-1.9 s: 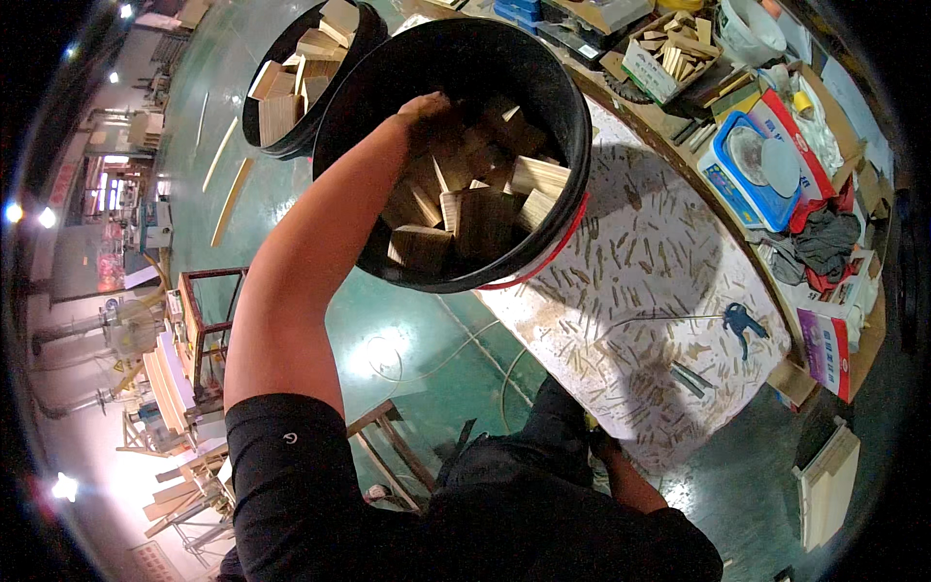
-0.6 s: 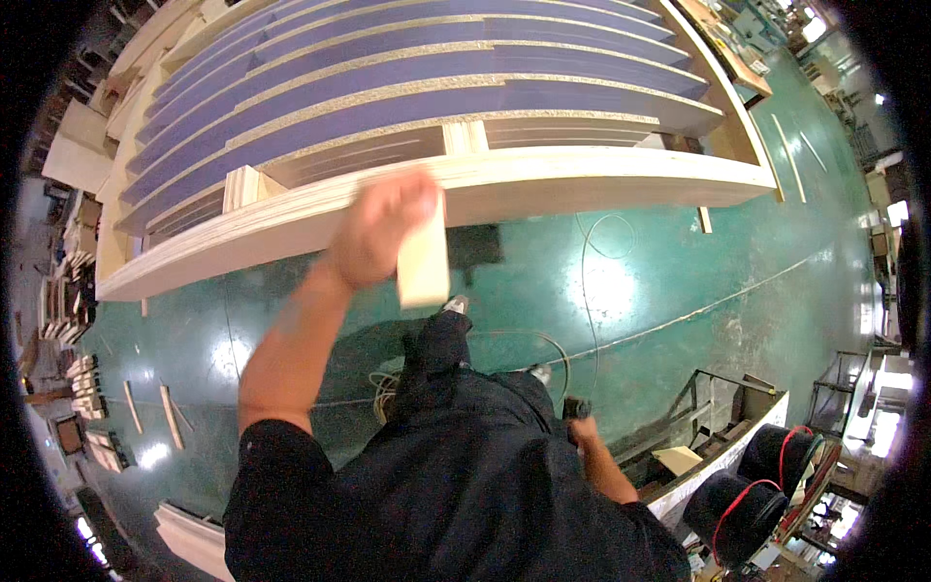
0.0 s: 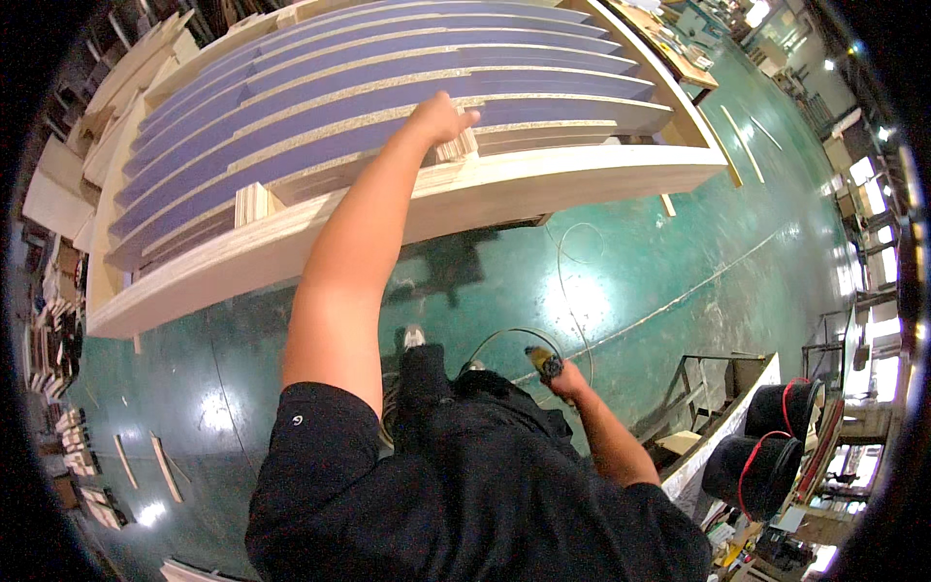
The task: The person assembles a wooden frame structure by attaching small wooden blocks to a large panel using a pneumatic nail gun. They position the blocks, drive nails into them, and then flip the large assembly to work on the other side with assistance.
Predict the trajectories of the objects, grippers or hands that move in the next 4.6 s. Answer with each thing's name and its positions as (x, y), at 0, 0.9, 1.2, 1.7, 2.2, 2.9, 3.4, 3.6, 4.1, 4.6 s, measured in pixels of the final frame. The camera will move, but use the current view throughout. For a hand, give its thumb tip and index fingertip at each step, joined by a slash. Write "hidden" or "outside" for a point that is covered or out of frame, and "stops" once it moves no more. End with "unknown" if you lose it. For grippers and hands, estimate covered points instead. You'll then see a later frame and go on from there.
small plywood block: (449, 144) (462, 160) stops
yellow pneumatic nail gun: (544, 362) (577, 372) (569, 325) (574, 308) (615, 182) (509, 146) (529, 146) (532, 148) (509, 195) (309, 183)
left hand: (482, 121)/(448, 108) (450, 158)/(490, 139) (454, 178)/(473, 177) (464, 179)/(477, 176) (449, 196)/(471, 117) (462, 215)/(472, 146) (454, 216)/(467, 148) (453, 216)/(464, 149) (301, 255)/(302, 170) (266, 268)/(271, 201)
right hand: (542, 381)/(550, 368) (571, 386)/(576, 383) (565, 338)/(566, 333) (575, 322)/(576, 317) (625, 212)/(597, 173) (536, 163)/(512, 142) (553, 160)/(525, 143) (560, 160)/(529, 142) (544, 201)/(496, 195) (312, 205)/(319, 175)

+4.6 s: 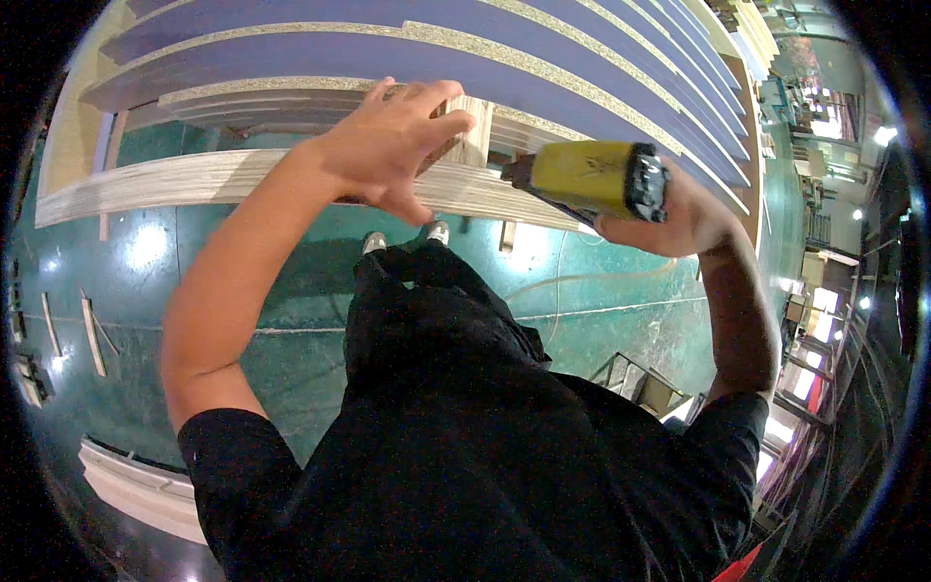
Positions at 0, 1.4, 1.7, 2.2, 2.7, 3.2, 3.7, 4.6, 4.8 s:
yellow pneumatic nail gun: (589, 179) (543, 197) (574, 333) (517, 377) (526, 416) (532, 484) (547, 480) hidden hidden
left hand: (411, 209)/(465, 119) (418, 205)/(460, 119) (405, 154)/(436, 96) (621, 141)/(622, 104) (581, 315)/(580, 313) (603, 313)/(599, 307) (580, 312)/(572, 307) (613, 296)/(608, 292) (630, 256)/(624, 251)
right hand: (602, 231)/(594, 170) (570, 254)/(543, 182) (589, 355)/(578, 316) (510, 389)/(509, 385) (524, 412)/(520, 415) (530, 475)/(532, 484) (546, 471)/(546, 479) (622, 358)/(630, 351) (683, 283)/(698, 276)

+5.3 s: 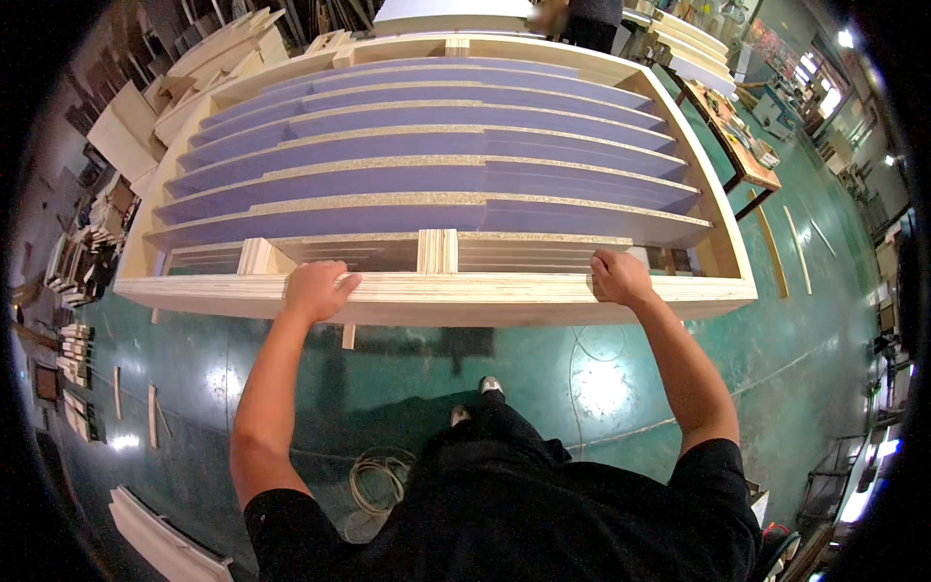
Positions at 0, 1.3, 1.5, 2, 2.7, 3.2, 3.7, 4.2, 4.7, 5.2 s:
left hand: (357, 279)/(340, 278) (362, 272)/(342, 274) (362, 271)/(343, 273) (364, 271)/(343, 273) (362, 273)/(341, 273) (377, 287)/(356, 262) (371, 307)/(351, 270) stops

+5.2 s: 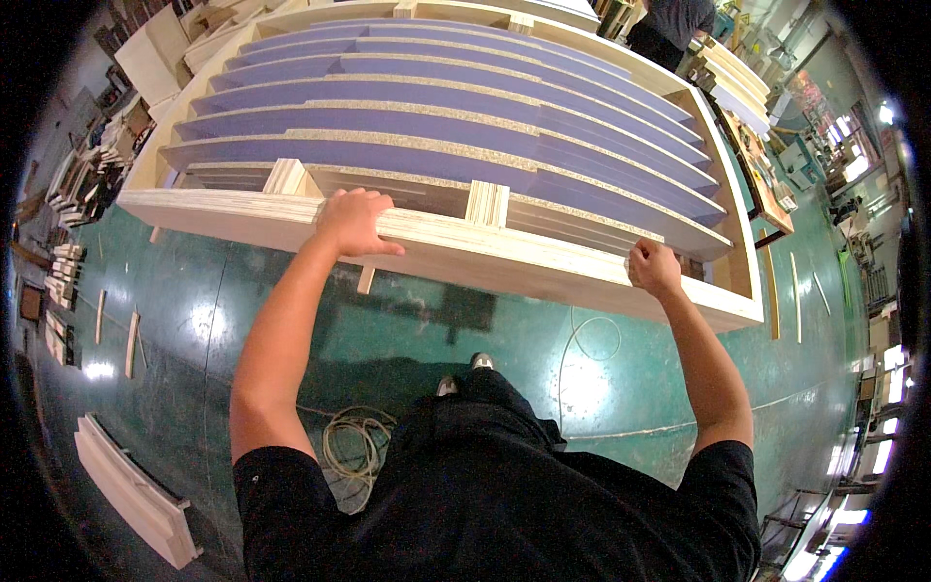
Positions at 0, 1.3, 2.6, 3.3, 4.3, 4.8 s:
left hand: (400, 255)/(386, 212) (400, 255)/(385, 212) (407, 268)/(397, 225) (258, 195)/(256, 176) (265, 185)/(262, 168) (267, 185)/(264, 169)
right hand: (634, 249)/(637, 253) (633, 251)/(636, 254) (663, 270)/(665, 262) (476, 216)/(484, 194) (469, 204)/(485, 184) (470, 205)/(487, 183)

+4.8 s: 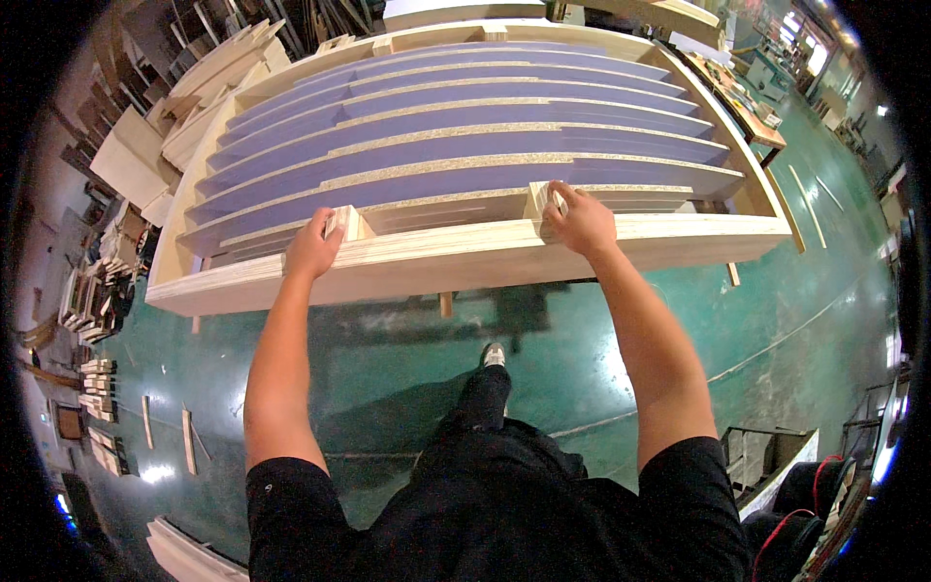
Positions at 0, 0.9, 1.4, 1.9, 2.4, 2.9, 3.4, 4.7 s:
left hand: (341, 228)/(330, 213) (336, 246)/(325, 228) (329, 251)/(316, 230) (328, 250)/(315, 236) (337, 244)/(322, 250) (329, 251)/(319, 253) (334, 251)/(319, 237) (341, 241)/(325, 226)
right hand: (551, 205)/(557, 184) (556, 230)/(557, 199) (569, 221)/(570, 192) (567, 229)/(562, 205) (573, 227)/(566, 204) (566, 222)/(563, 202) (568, 215)/(575, 198) (563, 208)/(569, 206)

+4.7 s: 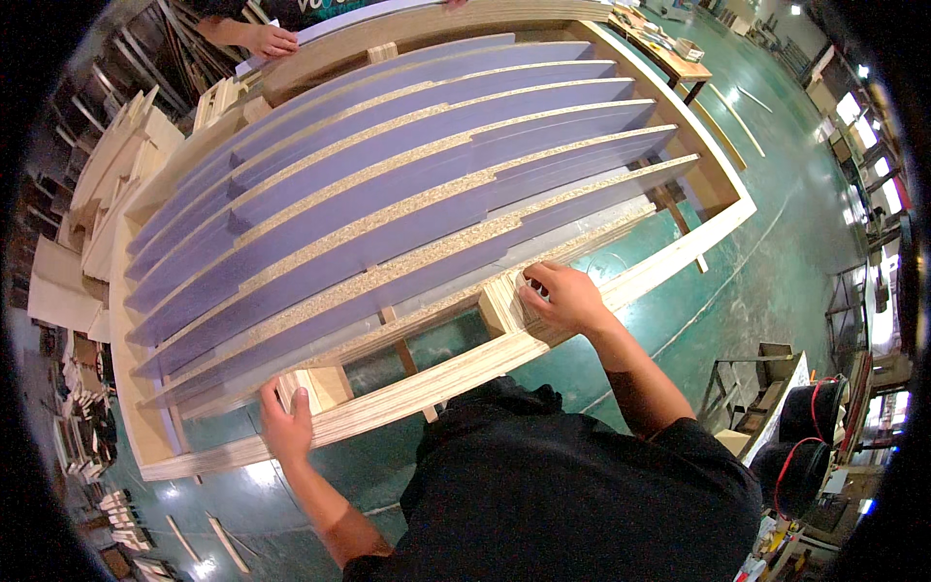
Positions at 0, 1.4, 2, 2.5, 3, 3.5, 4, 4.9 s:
long purple-faced board strip: (342, 25) (364, 195) (373, 327) (364, 343) (363, 334) (365, 338) (359, 338) (370, 336)
left hand: (300, 392)/(276, 379) (289, 243)/(265, 228) (294, 348)/(284, 351) (292, 363)/(288, 360) (265, 380)/(258, 367) (259, 381)/(252, 366) (255, 381)/(250, 368) (248, 396)/(240, 372)
right hand: (525, 289)/(529, 278) (556, 132)/(540, 98) (524, 250)/(523, 242) (524, 269)/(519, 249) (569, 242)/(565, 228) (565, 241)/(559, 228) (560, 246)/(555, 231) (547, 257)/(543, 234)

